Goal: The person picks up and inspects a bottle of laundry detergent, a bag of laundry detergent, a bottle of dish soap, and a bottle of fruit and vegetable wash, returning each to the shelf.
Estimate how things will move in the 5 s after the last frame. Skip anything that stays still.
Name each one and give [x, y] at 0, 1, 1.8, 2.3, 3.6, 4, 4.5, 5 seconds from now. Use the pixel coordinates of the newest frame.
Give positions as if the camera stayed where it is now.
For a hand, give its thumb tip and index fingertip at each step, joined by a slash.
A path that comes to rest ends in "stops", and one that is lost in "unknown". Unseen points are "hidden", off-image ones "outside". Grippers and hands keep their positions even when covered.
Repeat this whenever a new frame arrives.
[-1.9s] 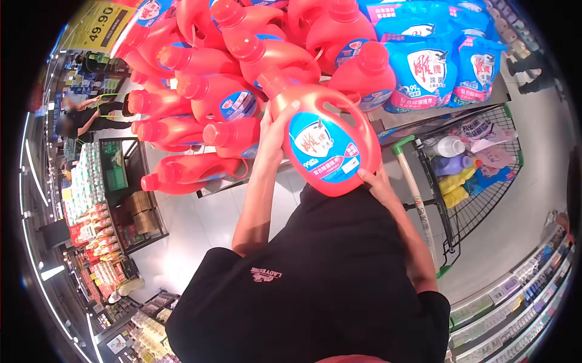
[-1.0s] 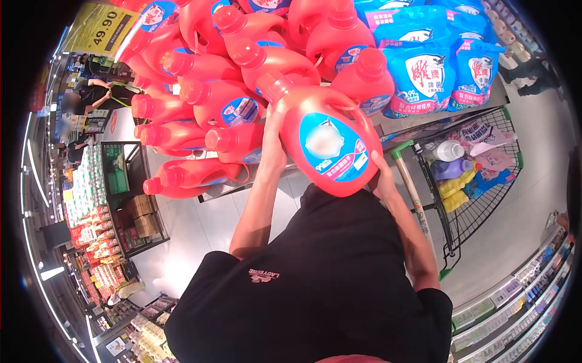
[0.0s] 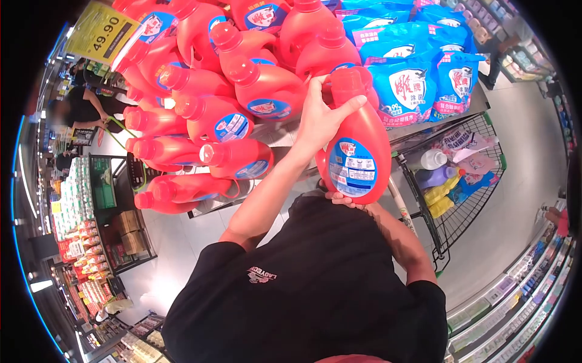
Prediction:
red laundry detergent bottle: [355, 141] [301, 154] [294, 143] [294, 140] [298, 142] [294, 145] stops
red laundry detergent bottle: [367, 86] [367, 86] [367, 86] [367, 86] [336, 101] [347, 109] [353, 111] [353, 111]
wire shopping cart with green trim: [447, 178] [447, 178] [447, 178] [447, 178] [447, 178] [447, 178] [447, 178] [456, 194]
left hand: [362, 99]/[337, 79] [302, 126]/[285, 111] [290, 154]/[289, 135] [292, 151]/[288, 121] [291, 148]/[286, 124] [295, 149]/[283, 114] [381, 190]/[385, 184] [419, 190]/[417, 182]
right hand: [352, 162]/[326, 182] [346, 152]/[318, 156] [317, 162]/[309, 159] [312, 160]/[303, 159] [343, 91]/[358, 77] [341, 95]/[365, 77] [452, 216]/[461, 211] [441, 253]/[442, 250]

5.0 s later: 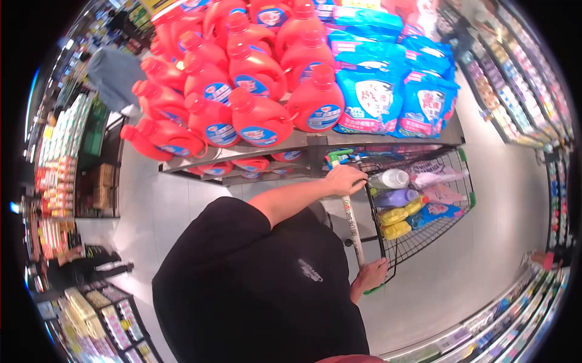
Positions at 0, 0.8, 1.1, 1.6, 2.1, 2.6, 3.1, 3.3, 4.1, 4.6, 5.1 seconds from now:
wire shopping cart with green trim: [407, 203] [436, 193] [448, 186] [460, 182] [475, 184] [487, 187] [489, 174] [489, 165] [486, 140] [484, 132] [482, 133]
left hand: [364, 184]/[365, 178] [408, 185]/[403, 183] [418, 189]/[414, 182] [440, 179]/[440, 168] [445, 179]/[451, 173] [458, 192]/[462, 183] [471, 195]/[472, 184] [477, 192]/[476, 180] [489, 170]/[486, 159] [485, 151]/[482, 144] [479, 149]/[477, 141]
right hand: [382, 259]/[386, 260] [426, 251]/[424, 252] [442, 245]/[440, 248] [456, 242]/[455, 240] [477, 235]/[472, 237] [492, 234]/[488, 235] [503, 221]/[499, 223] [507, 211]/[502, 212] [514, 180]/[509, 181] [511, 163]/[506, 167] [507, 160]/[502, 164]

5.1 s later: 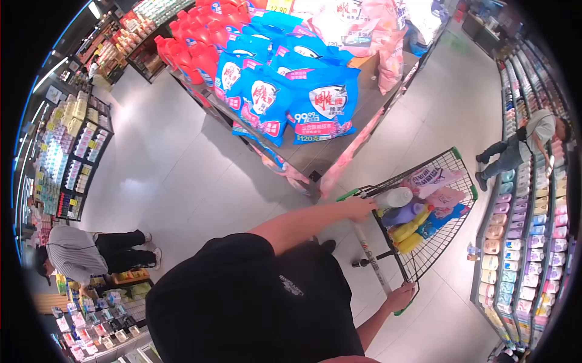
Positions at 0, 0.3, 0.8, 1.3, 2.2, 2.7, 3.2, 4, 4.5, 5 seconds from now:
wire shopping cart with green trim: [414, 218] [410, 211] [403, 206] [402, 201] [395, 176] [394, 168] [399, 168] [414, 168] [424, 165] [438, 150]
left hand: [365, 219]/[375, 210] [360, 218]/[370, 208] [355, 216]/[365, 209] [349, 216]/[357, 211] [332, 211]/[344, 198] [333, 198]/[343, 184] [341, 197]/[349, 189] [357, 186]/[358, 184] [376, 181]/[367, 181] [395, 167]/[383, 170]
right hand: [415, 284]/[406, 283] [409, 281]/[402, 280] [404, 282]/[396, 281] [400, 283]/[397, 280] [411, 263]/[407, 260] [415, 249]/[411, 246] [422, 244]/[415, 244] [438, 232]/[425, 236] [448, 226]/[434, 233] [462, 214]/[448, 223]

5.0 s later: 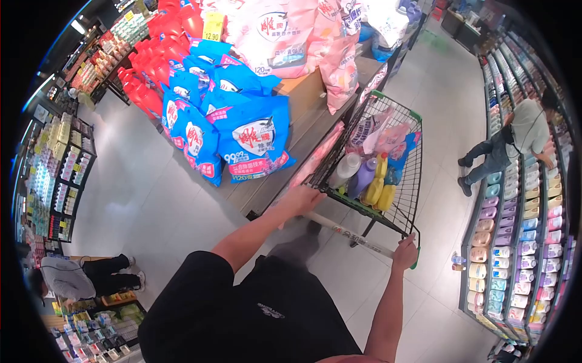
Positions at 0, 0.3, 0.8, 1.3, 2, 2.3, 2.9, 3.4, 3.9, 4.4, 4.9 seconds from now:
wire shopping cart with green trim: [373, 170] [381, 128] [400, 102] [416, 84] [425, 82] [420, 84] [435, 51] [436, 58] [439, 59] [444, 56] [452, 36]
pink laundry detergent bag: [338, 76] [338, 76] [338, 76] [338, 76] [338, 76] [338, 76] [338, 76] [338, 76] [333, 79] [333, 81] [363, 54]
left hand: [323, 196]/[313, 200] [341, 177]/[332, 183] [366, 157]/[357, 163] [385, 134]/[378, 139] [401, 123]/[394, 128] [403, 122]/[398, 126] [403, 105]/[403, 104] [334, 51]/[315, 50] [335, 71]/[324, 66] [337, 72]/[328, 69] [371, 33]/[362, 35]
right hand: [413, 233]/[400, 245] [424, 214]/[412, 228] [441, 187]/[431, 202] [452, 168]/[443, 180] [451, 154]/[450, 164] [453, 152]/[452, 162] [409, 127]/[411, 137] [410, 125]/[411, 134] [411, 124]/[413, 135] [409, 122]/[410, 127] [399, 101]/[391, 96]

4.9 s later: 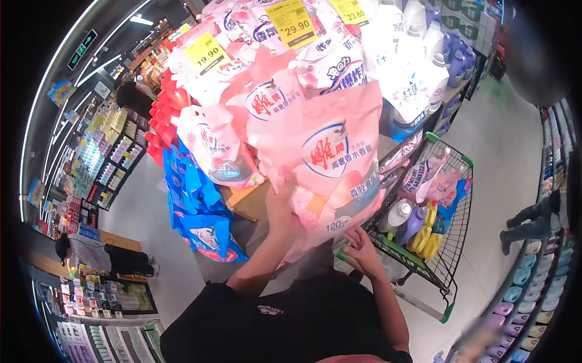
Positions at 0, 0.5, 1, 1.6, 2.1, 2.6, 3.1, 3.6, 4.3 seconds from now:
pink laundry detergent bag: [326, 165] [352, 190] [360, 202] [343, 191] [373, 181] [328, 208] [321, 201] [343, 202] [365, 194]
left hand: [288, 173]/[289, 165] [312, 207]/[320, 197] [339, 224]/[347, 219] [322, 223]/[323, 206] [323, 202]/[323, 195] [325, 212]/[347, 204] [322, 205]/[344, 198] [336, 196]/[357, 193] [341, 229]/[347, 218]
right hand: [344, 247]/[352, 224] [375, 238]/[370, 228] [382, 241]/[389, 234] [378, 244]/[374, 239] [374, 253]/[385, 234] [343, 261]/[343, 256] [337, 265]/[337, 262] [370, 249]/[380, 235] [405, 245]/[403, 232]

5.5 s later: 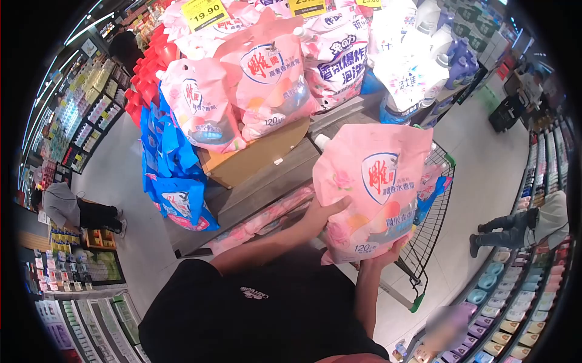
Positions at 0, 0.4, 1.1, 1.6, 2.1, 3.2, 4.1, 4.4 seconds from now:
pink laundry detergent bag: [371, 191] [357, 177] [294, 143] [292, 149] [288, 146] [270, 149] stops
blue laundry detergent bag: [182, 203] [182, 203] [182, 203] [182, 203] [182, 203] [182, 203] [186, 204] [192, 197]
left hand: [348, 199]/[347, 184] [340, 190]/[340, 185] [267, 158]/[269, 157] [271, 168]/[265, 162] [281, 174]/[269, 160] [192, 213]/[200, 213] [177, 230]/[170, 212] [167, 234]/[173, 209]
right hand: [407, 236]/[401, 220] [382, 214]/[365, 203] [306, 207]/[309, 197] [304, 187]/[312, 177] [299, 184]/[305, 173] [263, 219]/[260, 216] [192, 229]/[200, 215] [208, 234]/[219, 223]

